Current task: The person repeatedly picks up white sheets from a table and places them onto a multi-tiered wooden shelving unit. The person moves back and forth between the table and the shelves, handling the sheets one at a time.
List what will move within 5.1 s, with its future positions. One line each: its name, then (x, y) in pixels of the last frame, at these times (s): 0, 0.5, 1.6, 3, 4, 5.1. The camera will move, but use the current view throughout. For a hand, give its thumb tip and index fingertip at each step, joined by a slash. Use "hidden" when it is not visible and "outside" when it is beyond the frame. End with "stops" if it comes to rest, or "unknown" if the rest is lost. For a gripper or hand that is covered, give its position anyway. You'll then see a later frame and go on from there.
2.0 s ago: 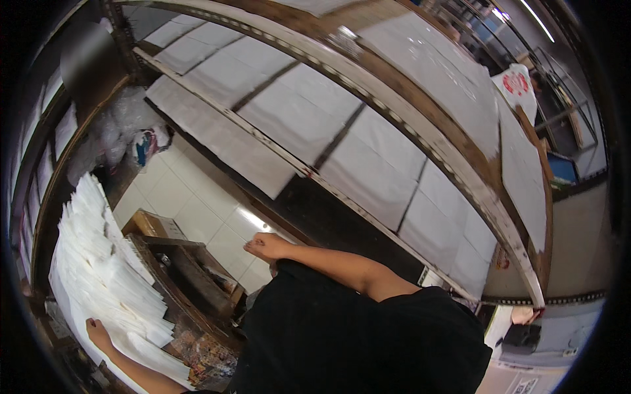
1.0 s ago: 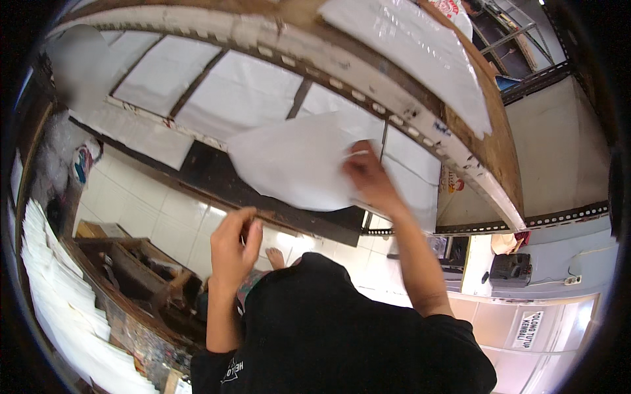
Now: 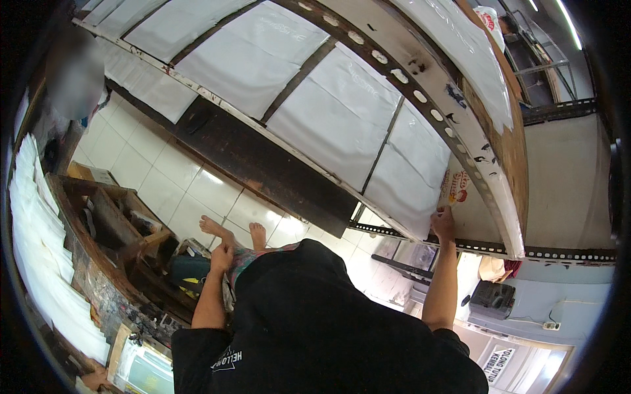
white printed plastic sheet: (402, 204) (355, 162) stops
white printed plastic sheet: hidden hidden hidden (27, 151) (325, 25) (369, 68)
left hand: (231, 247)/(228, 248) (227, 243)/(224, 241) (104, 192)/(105, 192) (65, 178)/(59, 168) (192, 223)/(194, 226) (222, 253)/(223, 258)
right hand: (434, 214)/(439, 209) (384, 154)/(385, 146) (154, 182)/(154, 176) (65, 173)/(65, 163) (382, 53)/(381, 45) (414, 87)/(417, 88)

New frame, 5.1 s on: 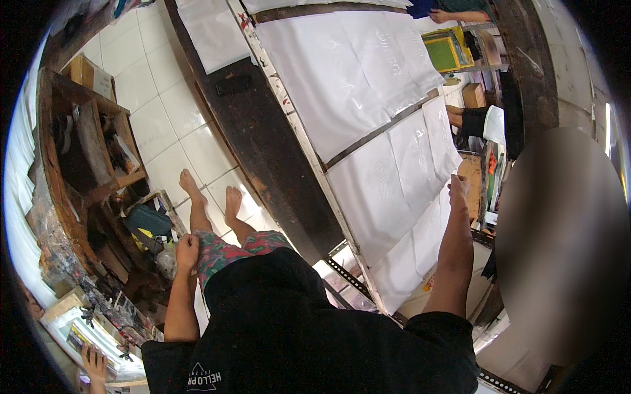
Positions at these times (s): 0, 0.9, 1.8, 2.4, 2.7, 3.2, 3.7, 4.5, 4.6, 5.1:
white printed plastic sheet: (432, 140) hidden hidden hidden hidden (456, 55) (456, 55) hidden hidden hidden
white printed plastic sheet: hidden hidden hidden hidden hidden hidden (235, 62) (410, 166) stops
left hand: (195, 237)/(193, 241) (138, 164)/(138, 161) unknown
right hand: (453, 174)/(454, 176) (158, 118)/(155, 111) (114, 116)/(116, 113) (126, 80)/(130, 79) (114, 94)/(118, 91) (68, 99)/(77, 96) (276, 87)/(283, 80) (429, 202)/(431, 202) (429, 203)/(431, 203) (431, 199)/(435, 199)

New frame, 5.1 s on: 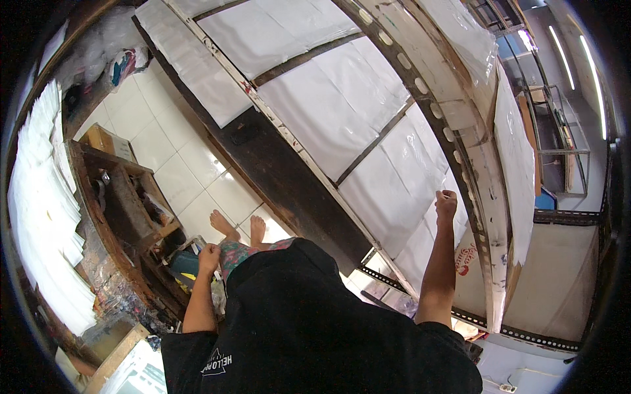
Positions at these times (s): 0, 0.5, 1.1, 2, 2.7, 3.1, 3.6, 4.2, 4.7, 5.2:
white printed plastic sheet: hidden hidden hidden hidden hidden hidden hidden hidden (33, 257) (22, 217)
left hand: (217, 248)/(217, 250) (217, 243)/(213, 239) (163, 203)/(158, 197) (95, 204)/(94, 204) (102, 200)/(101, 201) (100, 198)/(101, 197) (82, 204)/(86, 201) (41, 225)/(43, 225) (45, 224)/(46, 231) (40, 224)/(36, 224)
right hand: (438, 190)/(442, 190) (351, 145)/(350, 145) (219, 205)/(221, 206) (241, 201)/(244, 201) (227, 176)/(232, 175) (193, 145)/(195, 141) (172, 134)/(173, 131) (190, 124)/(193, 119) (190, 129)/(195, 128) (167, 149)/(172, 149)

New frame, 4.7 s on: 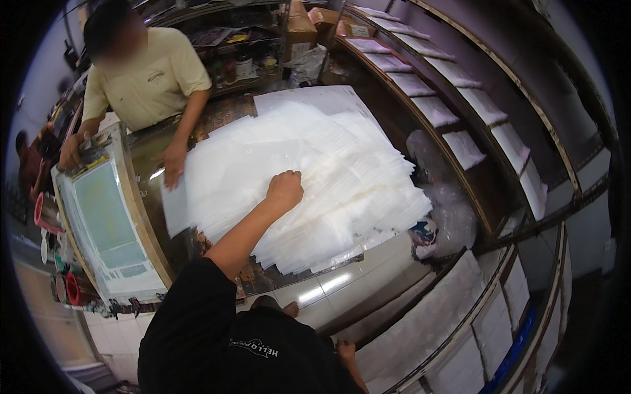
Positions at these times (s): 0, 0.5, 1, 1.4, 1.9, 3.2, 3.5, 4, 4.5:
white printed plastic sheet: (276, 151) (320, 147) (352, 348) outside outside outside outside hidden hidden
left hand: (301, 188)/(294, 181) (302, 179)/(305, 171) (315, 353)/(319, 350) (294, 391)/(301, 389) (266, 329)/(263, 324) (261, 325)/(258, 322) (272, 331)/(270, 329) (303, 326)/(305, 319) (297, 300)/(298, 293)
right hand: (339, 340)/(339, 341) (325, 333)/(324, 334) (321, 360)/(332, 352) outside outside outside outside (316, 346)/(315, 346) (335, 336)/(333, 336)

